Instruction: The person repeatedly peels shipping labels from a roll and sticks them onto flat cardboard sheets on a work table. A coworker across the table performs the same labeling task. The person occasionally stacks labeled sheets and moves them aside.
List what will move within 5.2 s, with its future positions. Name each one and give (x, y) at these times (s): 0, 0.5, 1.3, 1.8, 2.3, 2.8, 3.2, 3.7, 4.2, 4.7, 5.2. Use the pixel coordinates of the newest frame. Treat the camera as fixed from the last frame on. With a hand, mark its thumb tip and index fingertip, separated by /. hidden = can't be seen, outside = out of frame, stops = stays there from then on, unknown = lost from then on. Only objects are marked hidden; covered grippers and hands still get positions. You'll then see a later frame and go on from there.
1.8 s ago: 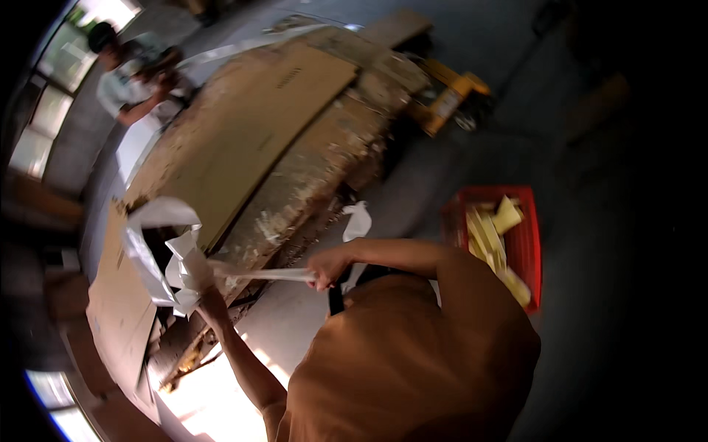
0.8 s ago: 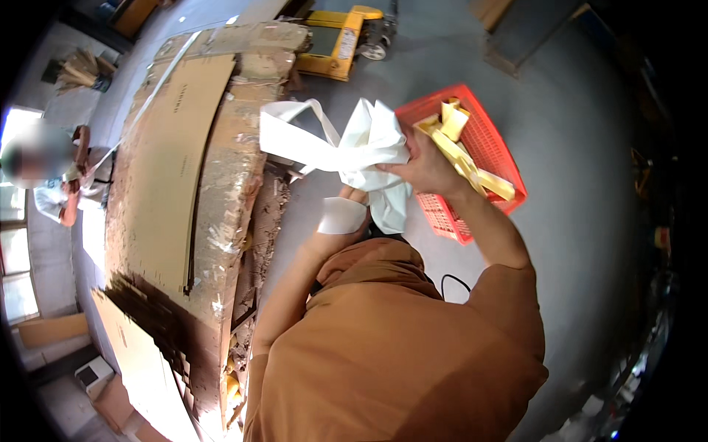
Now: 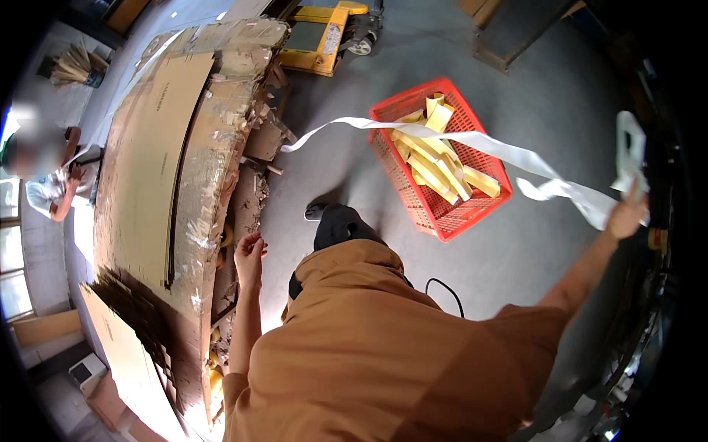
white label backing strip: (575, 190) (660, 261) (521, 136) (469, 162) (583, 215) (532, 253) (500, 167) (424, 141) stops
left hand: (262, 238)/(261, 232) (491, 169)/(488, 108) (495, 140)/(502, 156) (479, 149)/(487, 163) (417, 122)/(435, 130) (455, 95)/(453, 95) (479, 191)/(470, 191) (315, 246)/(318, 243) (263, 300)/(268, 295) (169, 278)/(178, 287) (169, 273)/(175, 275)

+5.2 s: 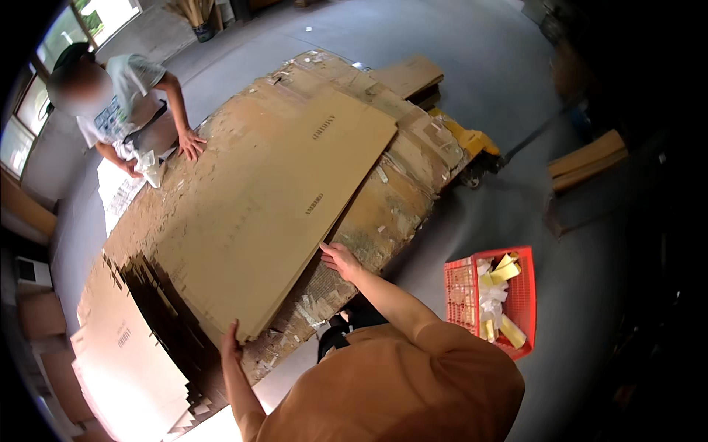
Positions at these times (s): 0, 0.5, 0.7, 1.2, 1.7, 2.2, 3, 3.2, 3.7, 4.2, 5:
stack of narrow AMBIRD cardboard sheets: (282, 210) (315, 199) (339, 161) (387, 130) (411, 111) (402, 56) (410, 97) stops
left hand: (237, 320)/(235, 319) (296, 335)/(290, 326) (318, 302)/(313, 294) (373, 242)/(358, 233) (415, 184)/(396, 183) (382, 77)/(364, 82) (400, 295)/(395, 293) (383, 356)/(378, 354) (282, 430)/(282, 423) (178, 434)/(187, 425) (166, 420)/(168, 411)
right hand: (324, 244)/(323, 248) (337, 227)/(334, 227) (368, 187)/(363, 187) (425, 147)/(417, 147) (445, 114)/(437, 112) (433, 60)/(427, 66) (366, 192)/(360, 194) (329, 273)/(322, 272) (197, 316)/(200, 307) (178, 309)/(192, 295) (215, 333)/(219, 338)

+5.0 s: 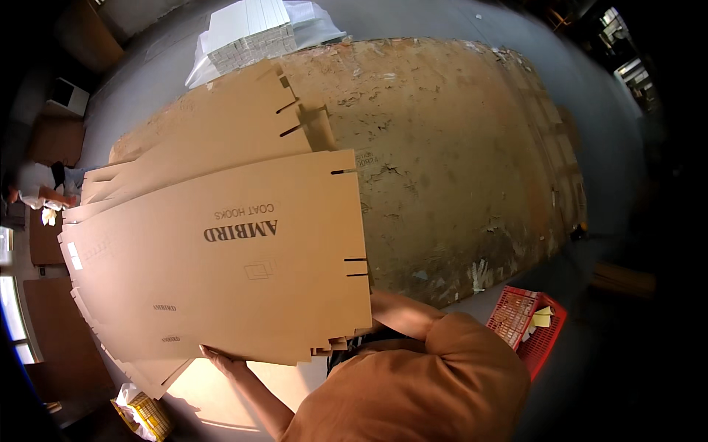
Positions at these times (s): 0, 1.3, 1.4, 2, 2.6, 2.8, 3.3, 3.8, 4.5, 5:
wide AMBIRD coat hooks cardboard sheets: (227, 260) (562, 320) (562, 320) hidden hidden hidden hidden hidden hidden hidden
small stack of white labels: hidden hidden hidden hidden hidden hidden (650, 298) (650, 298) (649, 313) (648, 284)
left hand: (197, 345)/(201, 331) (455, 249)/(461, 239) (503, 276)/(508, 265) (545, 261)/(546, 255) (608, 272)/(610, 266) (615, 272)/(616, 268) (636, 268)/(636, 268) (650, 265)/(651, 266) (645, 284)/(644, 286) (647, 279)/(644, 285)
right hand: (333, 257)/(323, 262) (480, 310)/(482, 307) (498, 315)/(498, 313) (554, 303)/(551, 304) (577, 293)/(574, 296) (601, 285)/(600, 287) (624, 293)/(624, 295) (649, 287)/(653, 291) (650, 308)/(650, 310) (652, 281)/(650, 283)

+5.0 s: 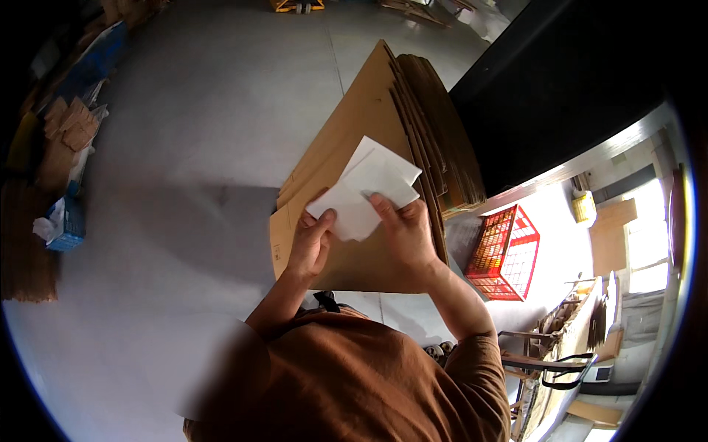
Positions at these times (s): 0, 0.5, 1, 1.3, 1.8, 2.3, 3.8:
small stack of white labels: (365, 190) (296, 222) (316, 290) (324, 306) (320, 339) (306, 389) outside
bundle of large flattened cardboard boxes: (348, 160) (348, 160) (320, 227) (341, 244) (363, 322) (373, 413) outside
left hand: (327, 212)/(321, 187) (300, 234)/(308, 224) (310, 287)/(323, 286) (318, 304)/(333, 302) (317, 339)/(330, 337) (311, 386)/(321, 392) outside
right hand: (377, 195)/(371, 193) (400, 134)/(430, 109) (383, 164)/(414, 137) (393, 209)/(414, 178) (363, 432)/(389, 406) outside outside

